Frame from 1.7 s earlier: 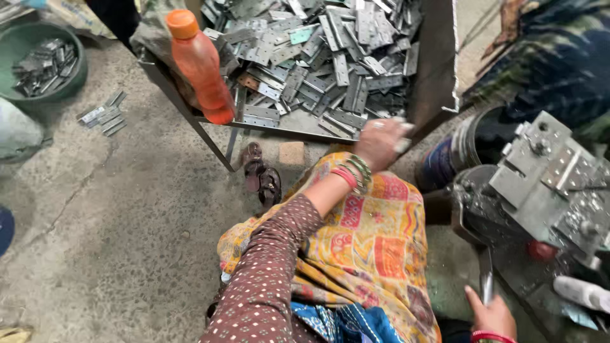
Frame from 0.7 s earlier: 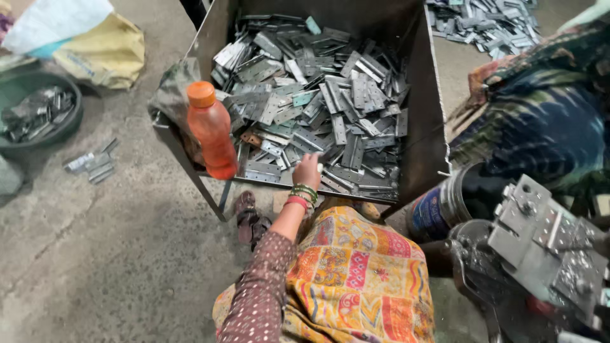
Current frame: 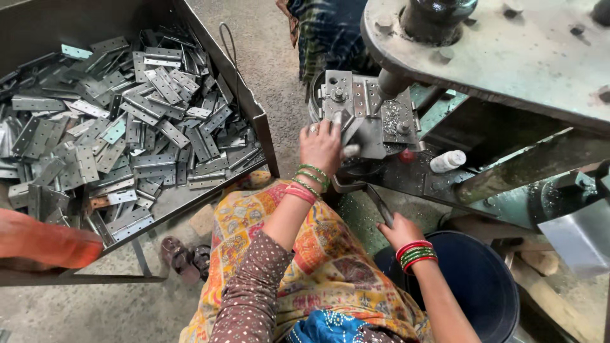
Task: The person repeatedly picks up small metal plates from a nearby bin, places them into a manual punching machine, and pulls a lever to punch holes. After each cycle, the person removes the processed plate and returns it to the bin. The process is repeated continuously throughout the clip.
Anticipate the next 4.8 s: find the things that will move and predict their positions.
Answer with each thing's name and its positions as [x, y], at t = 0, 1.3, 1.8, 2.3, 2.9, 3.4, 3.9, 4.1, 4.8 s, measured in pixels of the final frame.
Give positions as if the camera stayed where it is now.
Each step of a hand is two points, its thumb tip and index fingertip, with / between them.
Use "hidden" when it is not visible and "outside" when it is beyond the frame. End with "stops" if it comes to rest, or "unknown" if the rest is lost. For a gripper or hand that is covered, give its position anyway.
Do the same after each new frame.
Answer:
steel hinge plate: [366, 98] [364, 96] [369, 73] hidden hidden hidden hidden hidden hidden
steel hinge plate: [350, 130] [367, 133] [369, 113] [362, 105] [342, 96] [359, 110] [360, 105] [362, 92] [361, 92]
left hand: [350, 147]/[336, 114] [364, 161]/[362, 146] [374, 148]/[372, 139] [372, 133]/[368, 123] [359, 124]/[348, 99] [362, 134]/[357, 127] [361, 131]/[358, 130] [363, 122]/[361, 122] [363, 121]/[361, 123]
right hand: [378, 224]/[394, 224] [376, 222]/[394, 225] [383, 228]/[392, 232] [346, 140]/[357, 137] [358, 198]/[368, 195] [373, 231]/[385, 231] [375, 226]/[388, 224] [380, 223]/[392, 222] [375, 220]/[387, 218]

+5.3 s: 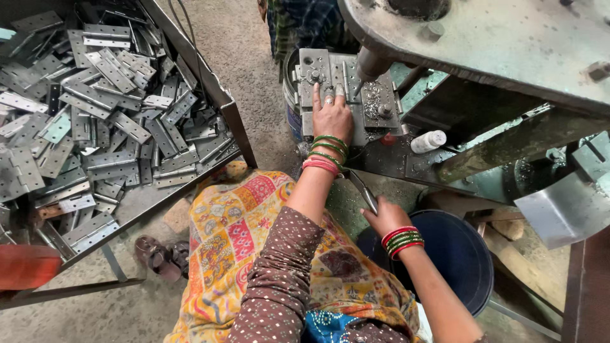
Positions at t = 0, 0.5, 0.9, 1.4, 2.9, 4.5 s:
metal machine lever: [366, 194] [367, 187] [360, 197] [370, 182] [374, 189] hidden
steel hinge plate: [344, 81] [348, 76] [347, 67] [354, 131] [359, 109] hidden
left hand: [346, 108]/[343, 107] [348, 104]/[345, 106] [348, 104]/[346, 106] [353, 149]/[350, 134] [356, 133]/[353, 123] [330, 114]/[328, 113]
right hand: [362, 210]/[379, 208] [366, 207]/[381, 205] [356, 210]/[365, 205] [362, 198]/[379, 194] [369, 207]/[385, 205] unknown

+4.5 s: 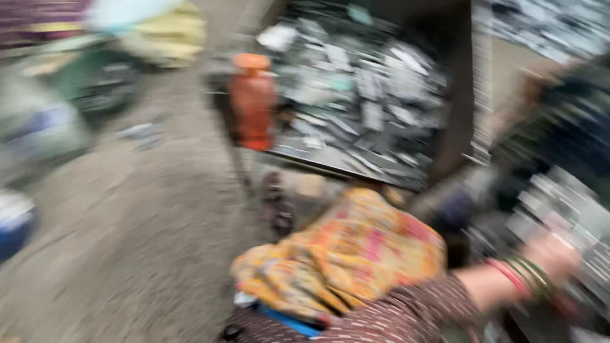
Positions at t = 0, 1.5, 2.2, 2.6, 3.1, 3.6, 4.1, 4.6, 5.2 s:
steel hinge plate: hidden [595, 274] [600, 264] [603, 265] [603, 265] [603, 265] [603, 265] [603, 265] [609, 259]
steel hinge plate: hidden hidden hidden hidden [344, 138] [344, 141] [586, 246] [576, 297] [587, 290]
left hand: [540, 262]/[537, 258] [576, 289]/[569, 282] [574, 282]/[568, 279] [476, 237]/[485, 224] [349, 144]/[359, 133] [353, 154]/[352, 152] [545, 247]/[564, 244] [542, 306]/[549, 289] [565, 302]/[569, 290]

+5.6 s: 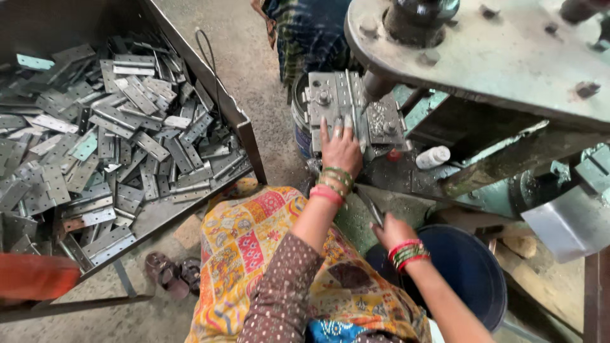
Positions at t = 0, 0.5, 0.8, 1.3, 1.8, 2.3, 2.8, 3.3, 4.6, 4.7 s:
steel hinge plate: [354, 124] [353, 115] [350, 103] [347, 98] [348, 114] [366, 145] [334, 126] [353, 123] [352, 104] [353, 104]
left hand: [352, 143]/[350, 138] [353, 136]/[350, 130] [351, 127]/[347, 125] [348, 125]/[345, 124] [351, 145]/[347, 141] [362, 146]/[361, 140] [335, 144]/[326, 125] [353, 141]/[347, 128] [352, 128]/[348, 127] [353, 132]/[349, 129]

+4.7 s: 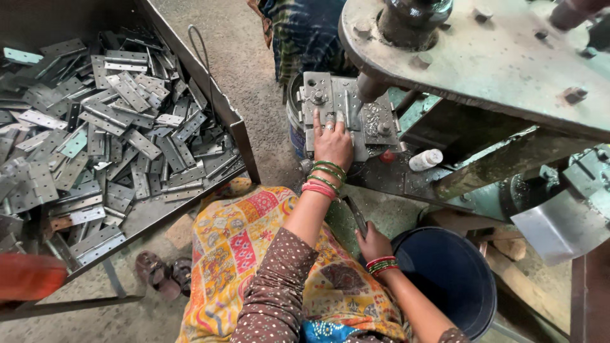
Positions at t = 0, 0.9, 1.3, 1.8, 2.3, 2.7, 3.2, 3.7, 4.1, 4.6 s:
metal machine lever: [357, 216] [374, 204] [383, 202] [382, 201] [365, 205] [365, 208] [356, 218] [362, 213] stops
steel hinge plate: [347, 108] [342, 100] [342, 100] [342, 100] [342, 100] [342, 100] [343, 92] [342, 87] [340, 85] hidden
steel hinge plate: hidden hidden [92, 239] [107, 233] [323, 133] [347, 143] [346, 128] [346, 120] [344, 119] [342, 108]
left hand: [347, 135]/[343, 133] [297, 151]/[296, 133] [109, 227]/[100, 215] [109, 234]/[119, 222] [327, 153]/[331, 130] [352, 172]/[344, 161] [345, 155]/[343, 150] [346, 144]/[344, 140] [344, 138]/[341, 135] [344, 138]/[341, 137]
right hand: [355, 230]/[366, 229] [368, 222]/[383, 222] [373, 221]/[391, 219] [374, 217]/[390, 208] [363, 225]/[378, 219] [360, 226]/[379, 222] [357, 232]/[367, 229] [362, 229]/[375, 227] [360, 229]/[372, 228] [356, 230]/[368, 230]

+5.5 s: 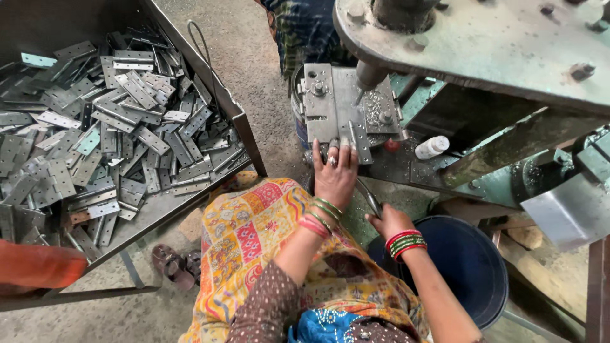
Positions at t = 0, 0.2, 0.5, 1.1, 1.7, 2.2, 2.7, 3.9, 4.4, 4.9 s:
metal machine lever: [370, 198] [369, 202] [371, 200] [372, 199] [367, 205] [367, 207] [366, 207] [383, 200] [378, 199] [378, 196]
steel hinge plate: [352, 141] [355, 148] [333, 118] [355, 123] [351, 113] [353, 105] [353, 94] stops
steel hinge plate: [152, 142] [152, 142] [152, 142] [152, 142] [152, 142] [152, 142] [152, 142] [152, 142] [157, 163] [168, 175]
left hand: [351, 162]/[351, 148] [356, 149]/[357, 140] [351, 132]/[350, 118] [355, 143]/[350, 129] [352, 135]/[347, 127] [353, 134]/[349, 130] [352, 128]/[349, 124] [179, 146]/[162, 139] [162, 178]/[147, 167] [172, 184]/[160, 178]
right hand: [366, 217]/[382, 217] [366, 218]/[381, 217] [367, 218]/[384, 218] [370, 216]/[384, 215] [366, 218]/[377, 217] [364, 224]/[375, 220] [365, 220]/[375, 218] [378, 217]/[392, 220] [375, 216]/[388, 219] [374, 212]/[390, 206]

